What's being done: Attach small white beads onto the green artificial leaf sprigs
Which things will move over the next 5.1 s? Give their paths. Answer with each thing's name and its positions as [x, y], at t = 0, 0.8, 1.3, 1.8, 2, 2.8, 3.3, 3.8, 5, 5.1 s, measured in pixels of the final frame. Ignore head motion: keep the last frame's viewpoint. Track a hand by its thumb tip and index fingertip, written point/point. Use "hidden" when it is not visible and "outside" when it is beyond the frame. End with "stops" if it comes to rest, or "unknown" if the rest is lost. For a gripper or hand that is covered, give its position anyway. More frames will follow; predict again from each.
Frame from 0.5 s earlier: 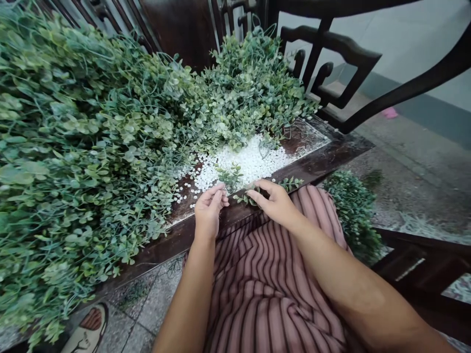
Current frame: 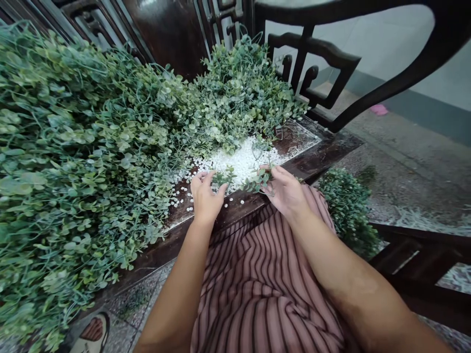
green leaf sprig with white beads: [257, 181] [269, 177] [319, 160] [280, 185] [273, 188] [252, 205] [246, 203] [239, 203] stops
left hand: [224, 185]/[217, 173] [240, 195]/[216, 175] [223, 177]/[218, 171] [175, 184]/[152, 165] [193, 192]/[188, 178] [222, 187]/[224, 184] [221, 185]/[219, 179] [234, 193]/[233, 189] stops
right hand: [269, 167]/[262, 169] [281, 163]/[273, 165] [321, 149]/[315, 156] [279, 165]/[276, 170] [272, 172]/[270, 176] [248, 192]/[247, 194] [240, 191]/[245, 195] [233, 192]/[240, 198] [236, 192]/[242, 199] [237, 192]/[242, 198]

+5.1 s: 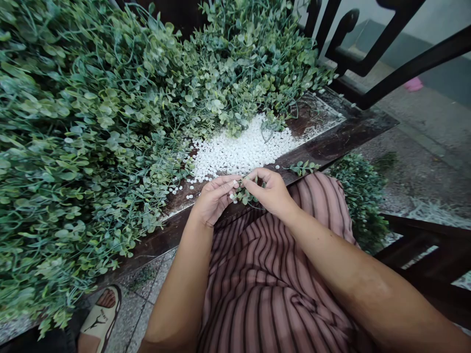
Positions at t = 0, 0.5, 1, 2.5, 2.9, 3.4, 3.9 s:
green leaf sprig with white beads: [243, 195] [242, 196] [242, 196] [246, 193] [243, 196] [245, 197] [250, 185]
left hand: [237, 185]/[238, 179] [238, 184]/[238, 178] [239, 184]/[238, 179] [244, 180]/[238, 179] [245, 182]/[239, 182] [248, 184]/[241, 185] [236, 178]/[230, 173]
right hand: [243, 181]/[249, 187] [243, 181]/[249, 188] [243, 181]/[247, 187] [246, 179]/[251, 186] [246, 182]/[250, 187] [247, 184]/[249, 189] [251, 168]/[253, 174]

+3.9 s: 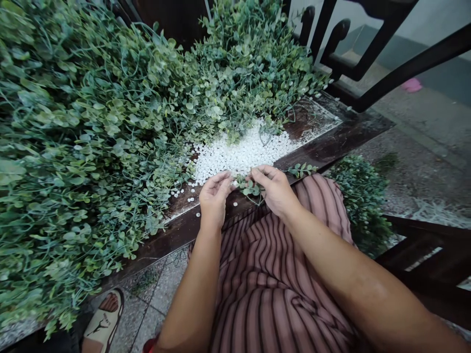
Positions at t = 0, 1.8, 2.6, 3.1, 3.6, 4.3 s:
small green leaf piece: [302, 171] [302, 171] [286, 167] [317, 160] hidden hidden
left hand: [235, 181]/[229, 176] [236, 202]/[239, 196] [197, 192]/[204, 186] [188, 202]/[194, 196] [170, 178]/[166, 169] [195, 193]/[193, 189]

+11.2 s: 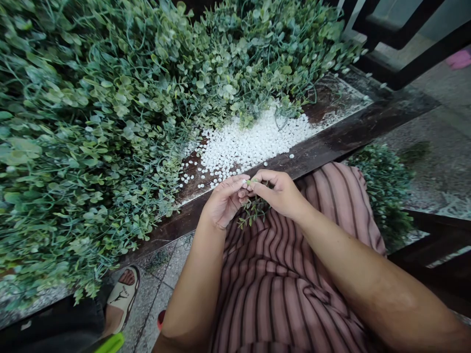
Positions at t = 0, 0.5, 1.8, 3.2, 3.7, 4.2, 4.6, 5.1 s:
branched green leaf sprig: [252, 209] [253, 209] [253, 205] [250, 202] [256, 215] [290, 190] [273, 206] [262, 208]
left hand: [246, 183]/[246, 179] [247, 183]/[246, 181] [251, 182]/[249, 178] [245, 188]/[240, 178] [245, 181]/[241, 172] [266, 163]/[271, 163] [259, 165]/[254, 163] [255, 173]/[250, 171]
right hand: [248, 185]/[252, 193] [248, 186]/[251, 193] [251, 183]/[250, 192] [259, 175]/[260, 181] [248, 187]/[245, 193] [298, 149]/[290, 160] [260, 173]/[262, 183] [255, 175]/[256, 184]

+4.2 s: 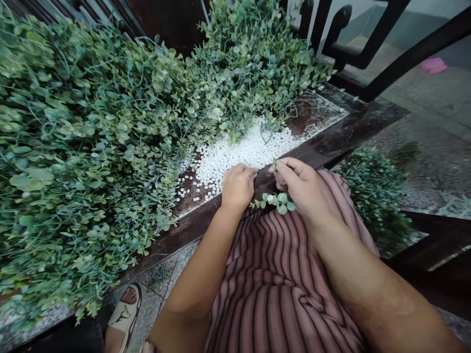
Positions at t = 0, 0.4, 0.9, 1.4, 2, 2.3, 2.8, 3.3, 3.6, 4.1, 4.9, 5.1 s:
branched green leaf sprig: [274, 200] [260, 215] [250, 218] [249, 218] [251, 219] [250, 219] [249, 220] [249, 221] [249, 221] [248, 220] [248, 214] [239, 214]
left hand: [255, 175]/[260, 174] [246, 178]/[242, 176] [242, 186]/[239, 184] [240, 184]/[238, 183] [242, 185]/[236, 184] [240, 184]/[237, 184] [242, 186]/[237, 187] [240, 188]/[237, 187] [240, 188]/[237, 188] [239, 188]/[236, 185] [233, 205]/[234, 203] [235, 198]/[237, 196]
right hand: [277, 162]/[273, 172] [246, 185]/[249, 194] [242, 187]/[244, 196] [241, 188]/[242, 196] [241, 188]/[244, 196] [242, 188]/[243, 195] [242, 189]/[244, 197] [241, 189]/[241, 197] [240, 191]/[240, 197] [238, 188]/[240, 196] [263, 169]/[253, 190] [231, 207]/[229, 201]

